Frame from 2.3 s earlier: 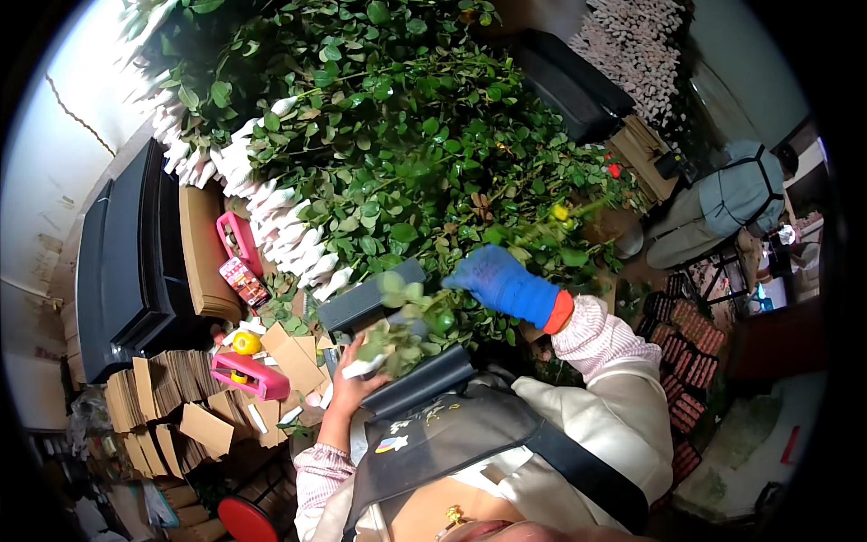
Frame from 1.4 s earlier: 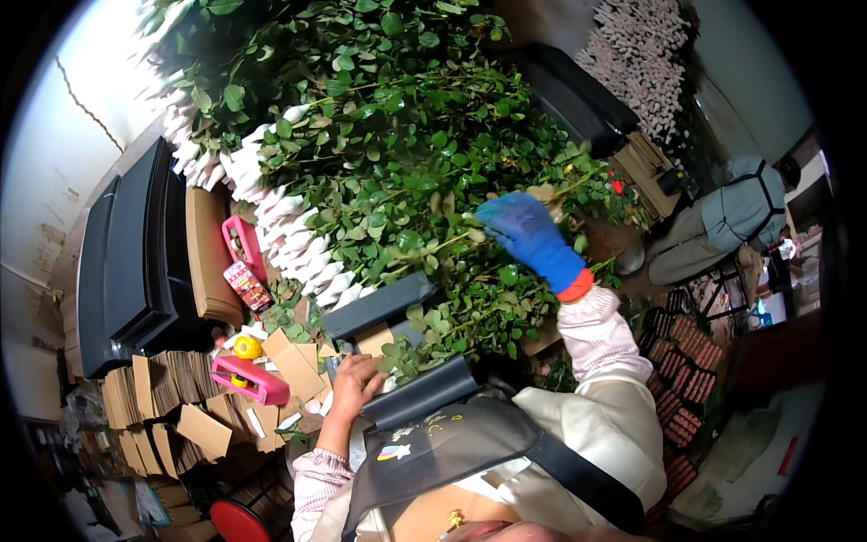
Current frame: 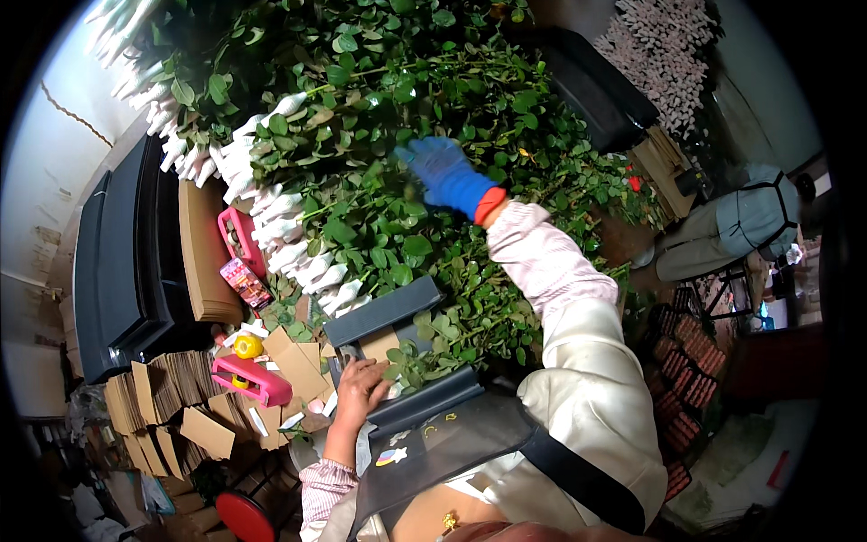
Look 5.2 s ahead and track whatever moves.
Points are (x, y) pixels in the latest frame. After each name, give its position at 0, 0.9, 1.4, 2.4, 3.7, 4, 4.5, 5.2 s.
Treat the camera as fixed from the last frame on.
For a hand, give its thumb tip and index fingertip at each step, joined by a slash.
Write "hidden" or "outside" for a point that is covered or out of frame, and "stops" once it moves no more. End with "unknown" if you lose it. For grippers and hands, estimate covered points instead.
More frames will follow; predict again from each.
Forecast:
leafy long-stemmed rose: (377, 190) (422, 234) (440, 330) (441, 337) (441, 337) (441, 337) (441, 337) hidden
leafy long-stemmed rose: hidden hidden hidden hidden (398, 229) (435, 181) (359, 233) (394, 265)
left hand: (390, 383)/(387, 366) (391, 376)/(385, 366) (388, 376)/(373, 346) (386, 379)/(380, 355) (388, 378)/(381, 353) (388, 374)/(381, 349) (386, 373)/(379, 346) (385, 363)/(381, 353)
right hand: (421, 178)/(407, 153) (499, 220)/(480, 209) (483, 311)/(475, 306) (417, 201)/(404, 180) (425, 220)/(423, 212) (458, 190)/(453, 168) (396, 217)/(393, 219) (468, 241)/(454, 236)

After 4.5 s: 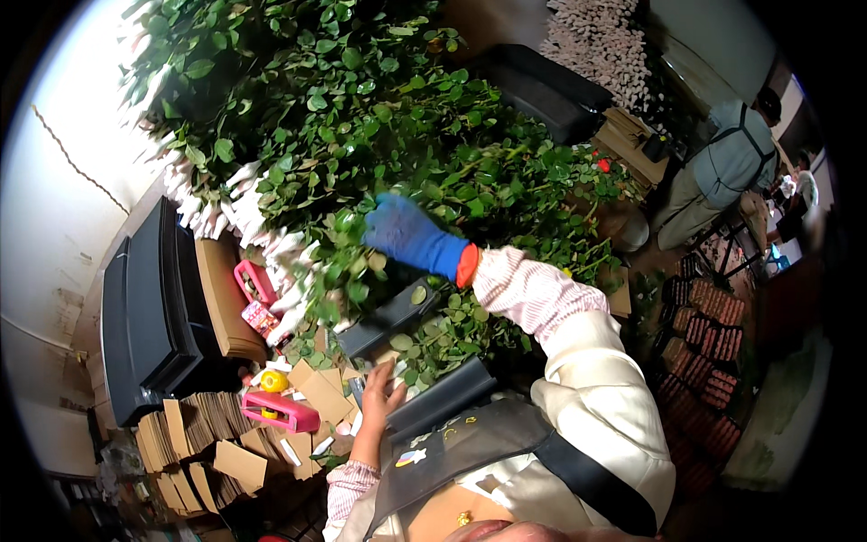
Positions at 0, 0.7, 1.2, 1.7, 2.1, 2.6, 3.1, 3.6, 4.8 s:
leafy long-stemmed rose: (352, 257) (384, 274) (445, 332) (443, 342) (447, 327) (418, 347) (434, 339) hidden hidden
left hand: (403, 387)/(392, 362) (400, 377)/(395, 369) (398, 377)/(384, 358) (396, 375)/(381, 356) (396, 380)/(385, 365) (398, 376)/(386, 356) (395, 375)/(388, 359) (363, 358)/(370, 361) (349, 379)/(351, 380)
right hand: (380, 238)/(378, 240) (441, 242)/(427, 240) (472, 305)/(461, 298) (419, 243)/(404, 235) (489, 294)/(469, 285) (428, 409)/(399, 380) (417, 397)/(406, 373) (403, 336)/(406, 335) (409, 359)/(407, 337)

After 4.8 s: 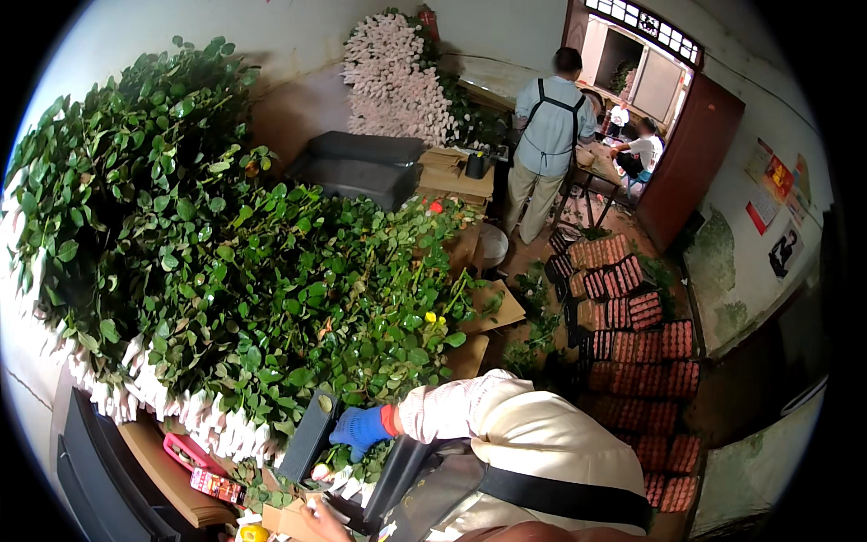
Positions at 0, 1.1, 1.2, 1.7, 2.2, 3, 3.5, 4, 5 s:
left hand: (316, 498)/(319, 498) (341, 510)/(341, 516) (362, 506)/(356, 510) (359, 503)/(366, 505) (369, 492)/(343, 496) (368, 473)/(355, 471) (362, 509)/(349, 510) (214, 468)/(192, 452) (345, 524)/(339, 515)
right hand: (356, 456)/(344, 439) (369, 462)/(336, 441) (362, 467)/(335, 454) (392, 458)/(384, 452) (387, 462)/(381, 451) (375, 459)/(366, 453) (375, 463)/(360, 459) (387, 466)/(366, 461) (305, 338)/(296, 331)

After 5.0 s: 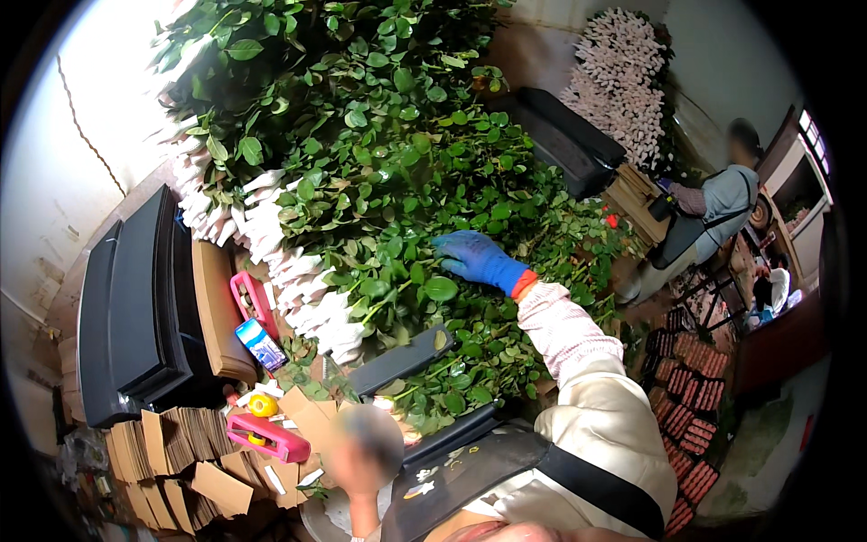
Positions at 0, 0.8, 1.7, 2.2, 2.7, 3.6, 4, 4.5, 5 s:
leafy long-stemmed rose: (413, 278) (398, 354) hidden hidden hidden hidden hidden hidden hidden
leafy long-stemmed rose: hidden hidden (415, 294) (428, 347) (456, 364) (446, 371) (448, 374) (450, 371) (445, 367)
white mesh bud sleeve: hidden hidden (343, 373) (337, 410) (349, 401) stops
left hand: (359, 451)/(361, 441) (399, 425)/(396, 397) (382, 423)/(379, 413) (334, 421)/(327, 393) (309, 440)/(322, 433) (373, 440)/(371, 429) (426, 434)/(384, 403) (425, 431)/(390, 402) (420, 420)/(397, 400)
right hand: (444, 264)/(439, 253) (442, 322)/(428, 322) (456, 261)/(445, 250) (474, 316)/(472, 311) (527, 348)/(513, 336) (437, 423)/(439, 412) (437, 426)/(438, 412) (431, 417)/(427, 408) (424, 408)/(420, 396)

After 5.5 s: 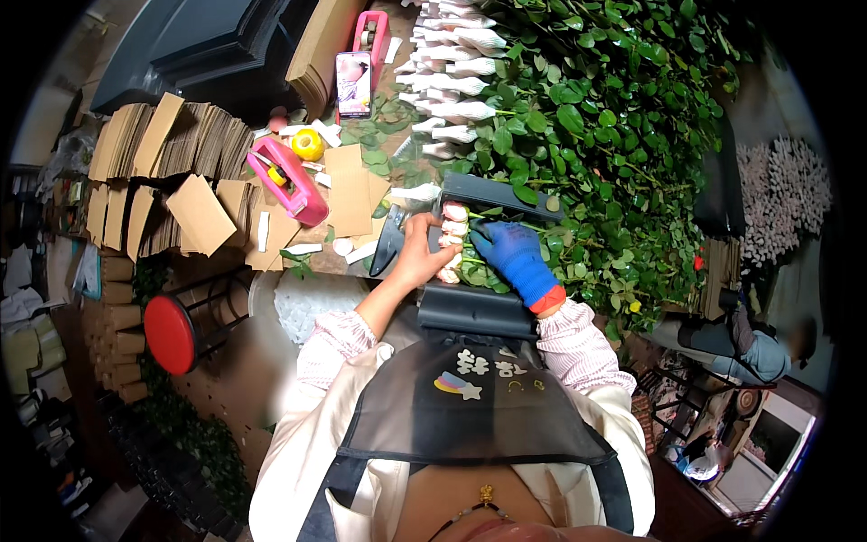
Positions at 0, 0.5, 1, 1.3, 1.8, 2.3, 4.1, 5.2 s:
black corrugated wrapping sheet: (474, 310) (474, 310) (474, 310) (474, 310) (480, 309) (492, 264) (469, 270) (489, 284)
small brown cardboard piece: (349, 201) (349, 201) (349, 201) (349, 201) (349, 201) (349, 201) (345, 190) (469, 243)
left hand: (456, 248)/(443, 222) (459, 235)/(447, 219) (460, 234)/(440, 213) (459, 235)/(454, 208) (461, 233)/(455, 209) (428, 218)/(439, 212) (483, 263)/(490, 229) (456, 260)/(458, 251)
right hand: (472, 236)/(479, 229) (490, 230)/(486, 213) (483, 239)/(473, 215) (487, 241)/(471, 216) (536, 340)/(536, 339) (502, 318)/(497, 301) (393, 208)/(374, 183) (472, 246)/(490, 251)

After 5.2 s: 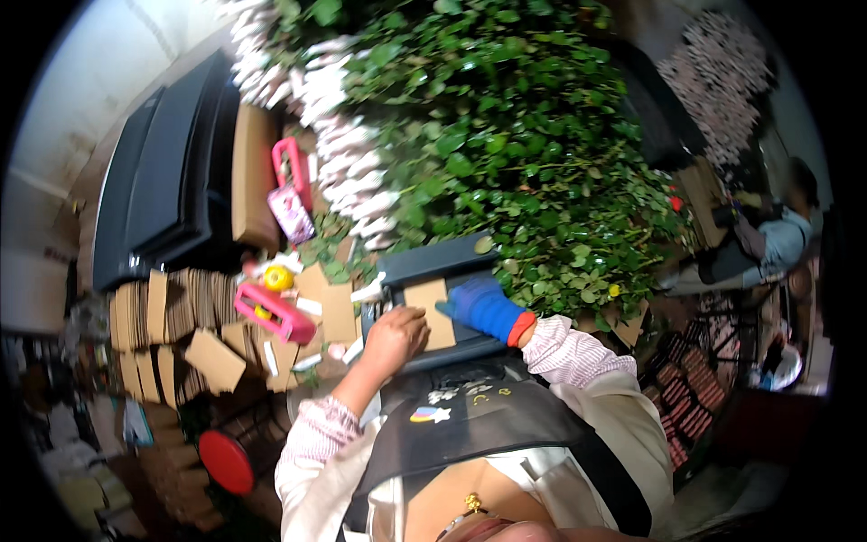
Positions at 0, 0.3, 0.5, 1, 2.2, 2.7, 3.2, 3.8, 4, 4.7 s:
black corrugated wrapping sheet: (461, 339) (467, 299) stops
leafy long-stemmed rose: hidden hidden (456, 224) (424, 213) (487, 328) stops
leafy long-stemmed rose: hidden hidden hidden hidden (511, 230) (566, 190) (479, 212) hidden hidden hidden
leafy long-stemmed rose: hidden hidden hidden hidden hidden hidden hidden (451, 173) (474, 193) (500, 304)
left hand: (426, 329)/(425, 321) (425, 330)/(424, 322) (420, 332)/(419, 324) (419, 331)/(420, 320) (421, 352)/(422, 335) stops
right hand: (440, 310)/(461, 306) (454, 324)/(462, 315) (488, 232)/(484, 222) (518, 206)/(502, 194) (530, 238)/(528, 222) (623, 237)/(619, 212) (522, 214)/(508, 200) (486, 175)/(482, 164) (524, 180)/(516, 163) (546, 288)/(538, 283)

